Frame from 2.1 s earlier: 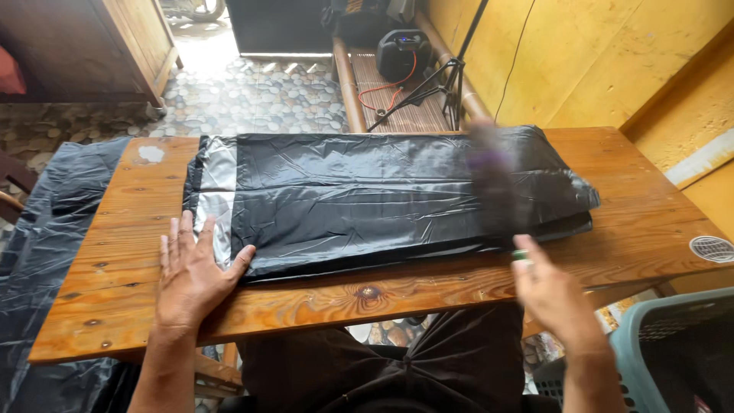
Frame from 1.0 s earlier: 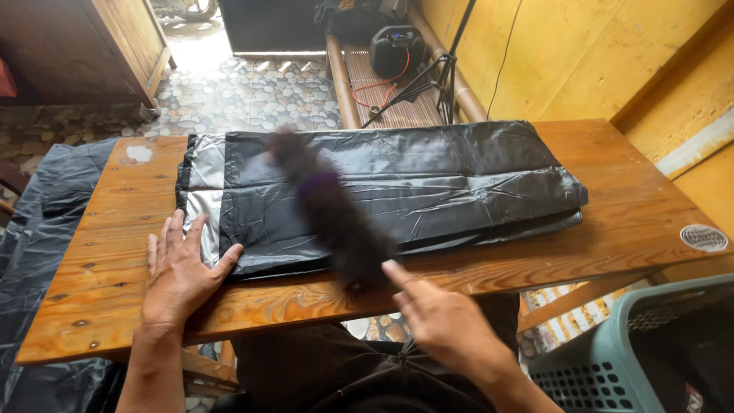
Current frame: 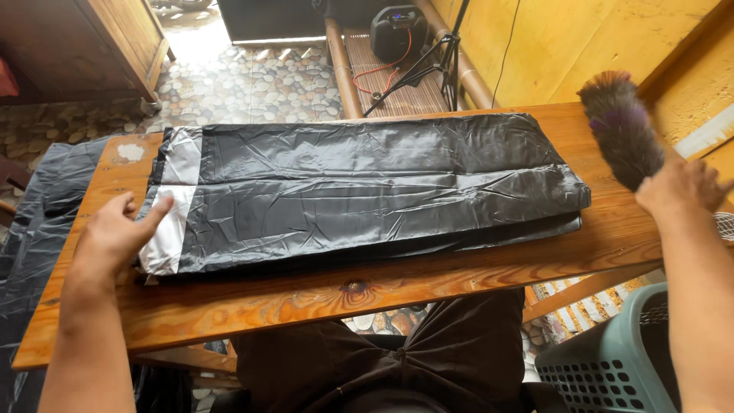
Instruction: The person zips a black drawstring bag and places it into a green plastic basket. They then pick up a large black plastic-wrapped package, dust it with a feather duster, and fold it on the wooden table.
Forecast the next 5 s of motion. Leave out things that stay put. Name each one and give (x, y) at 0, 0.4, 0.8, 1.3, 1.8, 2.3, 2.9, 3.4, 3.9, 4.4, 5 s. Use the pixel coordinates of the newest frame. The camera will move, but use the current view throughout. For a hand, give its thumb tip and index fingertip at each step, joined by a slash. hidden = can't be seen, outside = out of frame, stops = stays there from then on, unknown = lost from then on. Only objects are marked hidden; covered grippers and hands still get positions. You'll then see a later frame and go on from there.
black folded plastic cover with silver stripe: (367, 193) (367, 189) (380, 194) (376, 205) (375, 210) (353, 188) (378, 194) (355, 195) stops
feather duster with green handle: (627, 143) (614, 142) (614, 142) (614, 142) (614, 142) (614, 142) (614, 142) (614, 142) (614, 142) (607, 145) (211, 246)
left hand: (169, 199)/(131, 195) (205, 183)/(164, 200) (212, 197)/(189, 187) (205, 198)/(198, 206) (196, 213)/(198, 209) (170, 188)/(167, 169) (164, 205)/(194, 202) (244, 205)/(219, 173) (243, 199)/(215, 175) (214, 199)/(192, 177) (200, 199)/(185, 173)
right hand: (644, 181)/(678, 169) (532, 158)/(542, 168) (548, 175)/(548, 176) (550, 180)/(548, 182) (554, 185)/(553, 183) (544, 163)/(542, 151) (571, 161)/(564, 149) (439, 173)/(439, 139) (514, 160)/(524, 146) (615, 184)/(639, 189) (336, 308)/(319, 260)

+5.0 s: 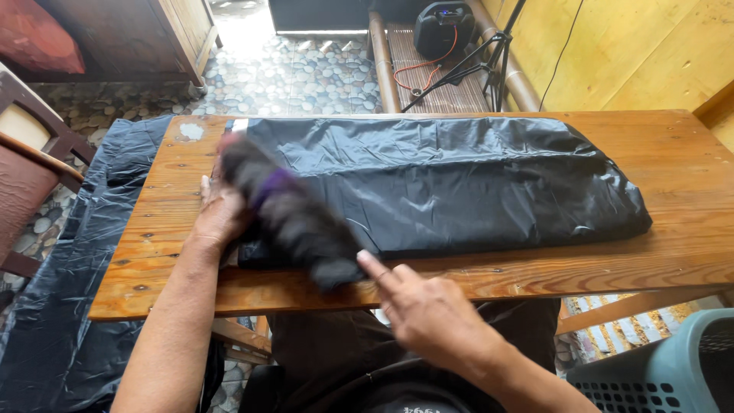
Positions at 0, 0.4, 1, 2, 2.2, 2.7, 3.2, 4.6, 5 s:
black folded plastic cover with silver stripe: (427, 187) (427, 187) (427, 187) (427, 187) (427, 187) (428, 190) (421, 192) (411, 69) (415, 193)
feather duster with green handle: (298, 224) (282, 251) (465, 211) (674, 165) (683, 165) (652, 142) stops
left hand: (257, 180)/(244, 155) (244, 197)/(248, 181) (257, 179)/(240, 160) (256, 183)/(237, 159) (257, 177)/(223, 154) (265, 151)/(214, 153) (260, 163)/(215, 176) (203, 97)/(188, 77) (226, 198)/(239, 185)
right hand: (386, 298)/(372, 249) (375, 317)/(363, 273) (480, 279)/(481, 249) (679, 224)/(694, 215) (673, 213)/(711, 198) (595, 162)/(597, 162) (572, 158)/(592, 179) (689, 120)/(670, 95) (631, 176)/(620, 172)

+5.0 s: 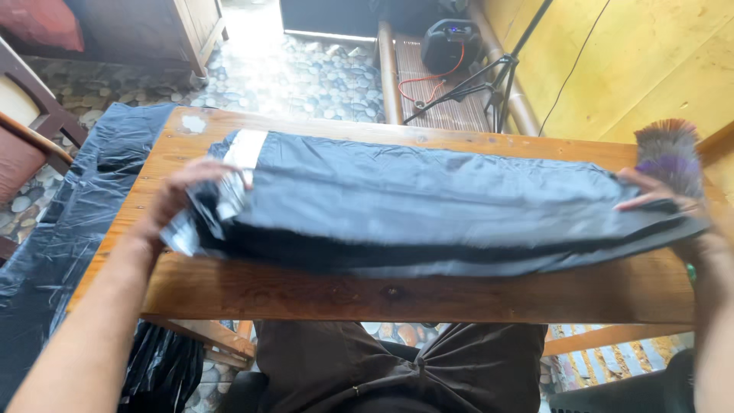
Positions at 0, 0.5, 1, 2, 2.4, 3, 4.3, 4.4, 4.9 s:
black folded plastic cover with silver stripe: (424, 206) (424, 219) (424, 219) (425, 187) (423, 184) (423, 187) (408, 170) (413, 171) (418, 173)
feather duster with green handle: (672, 174) (672, 174) (672, 174) (672, 174) (672, 174) (672, 174) (525, 238) (532, 246) (438, 264)
left hand: (229, 194)/(245, 181) (259, 192)/(261, 149) (315, 220)/(296, 183) (358, 225)/(361, 207) (369, 195)/(364, 171) (403, 145)/(400, 148) (448, 87)/(409, 88) (458, 96)/(414, 90) (432, 110)/(417, 95)
right hand: (635, 208)/(624, 202) (572, 190)/(577, 164) (511, 202)/(516, 181) (606, 221)/(606, 180) (576, 200)/(550, 177) (654, 179)/(646, 154) (568, 371)/(552, 341) (569, 356)/(553, 338) (471, 341)/(471, 331)

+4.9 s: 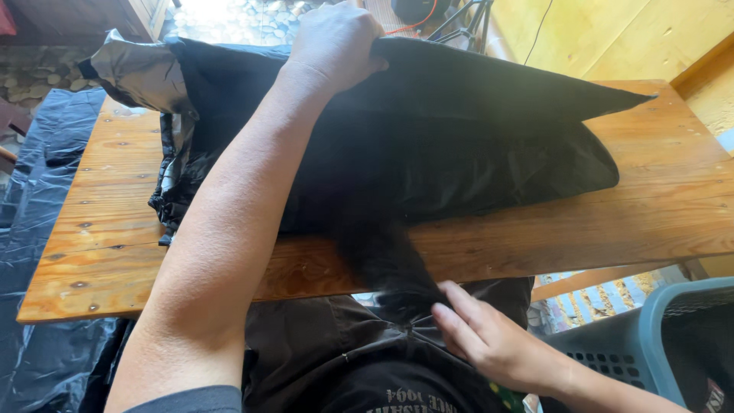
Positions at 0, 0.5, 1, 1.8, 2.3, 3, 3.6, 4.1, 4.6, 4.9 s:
black folded plastic cover with silver stripe: (378, 138) (377, 143) (384, 152) stops
feather duster with green handle: (373, 241) (340, 236) (709, 227) (225, 242) (646, 153) (672, 135) (602, 70) (182, 220) (362, 171) (236, 251)
left hand: (384, 64)/(366, 49) (384, 81)/(369, 72) (372, 169)/(362, 158) (261, 239)/(257, 209) (280, 238)/(256, 200) (261, 241)/(264, 200) (223, 235)/(184, 204) (203, 237)/(171, 204) (198, 233)/(177, 206) (208, 251)/(175, 249)
right hand: (440, 308)/(442, 296) (404, 295)/(407, 309) (691, 253)/(694, 273) (331, 309)/(312, 254) (644, 208)/(650, 180) (657, 193)/(677, 164) (577, 156)/(604, 146) (309, 285)/(304, 240) (370, 262)/(382, 227) (354, 293)/(340, 265)

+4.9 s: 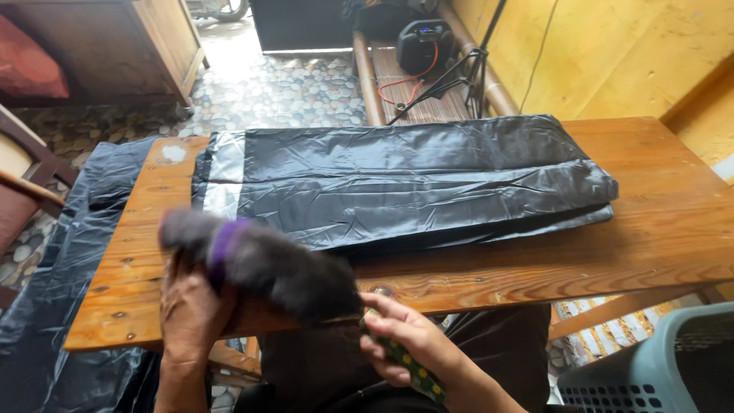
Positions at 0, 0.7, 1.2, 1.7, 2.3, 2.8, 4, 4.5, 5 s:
black folded plastic cover with silver stripe: (401, 187) (401, 187) (401, 187) (401, 187) (401, 187) (395, 192) (390, 208) (411, 235) (387, 239)
feather duster with green handle: (275, 270) (335, 235) (667, 232) (682, 145) (693, 176) stops
left hand: (237, 281)/(208, 279) (236, 265)/(216, 245) (235, 264)/(216, 240) (249, 262)/(217, 240) (265, 281)/(256, 225) (285, 275)/(285, 222) (263, 234)/(268, 221) (226, 214)/(212, 221) (198, 126)/(164, 152)
right hand: (373, 317)/(360, 291) (399, 295)/(389, 276) (631, 235)/(622, 244) (638, 187)/(653, 174) (620, 236)/(626, 170) (531, 225)/(509, 192) (577, 192)/(548, 181) (609, 170)/(605, 166) (624, 112)/(612, 111)

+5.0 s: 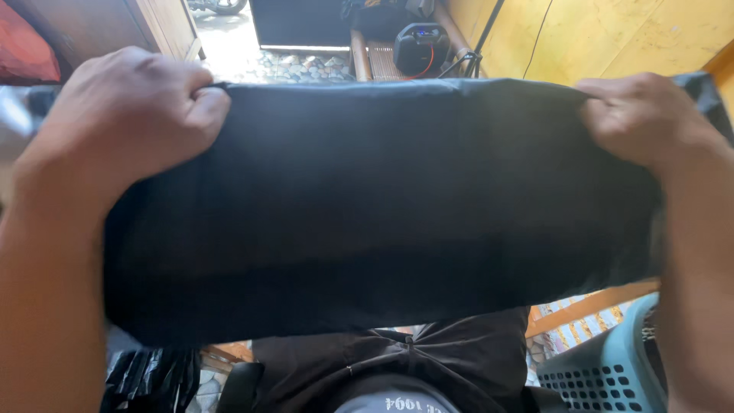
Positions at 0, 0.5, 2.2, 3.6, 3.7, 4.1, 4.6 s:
black folded plastic cover with silver stripe: (384, 206) (381, 192) stops
feather duster with green handle: (646, 156) (646, 156) (641, 173) (274, 210) (320, 207) (329, 210) (497, 197)
left hand: (211, 101)/(177, 124) (282, 130)/(272, 123) (230, 176)/(202, 156) (193, 162)/(183, 157) (202, 164)/(188, 159) (231, 191)/(199, 164) (230, 192)/(200, 166)
right hand: (599, 112)/(589, 112) (475, 130)/(479, 119) (621, 218)/(659, 216) (333, 284)/(332, 261) (337, 277)/(334, 281) (393, 271)/(390, 266) (485, 251)/(474, 259)

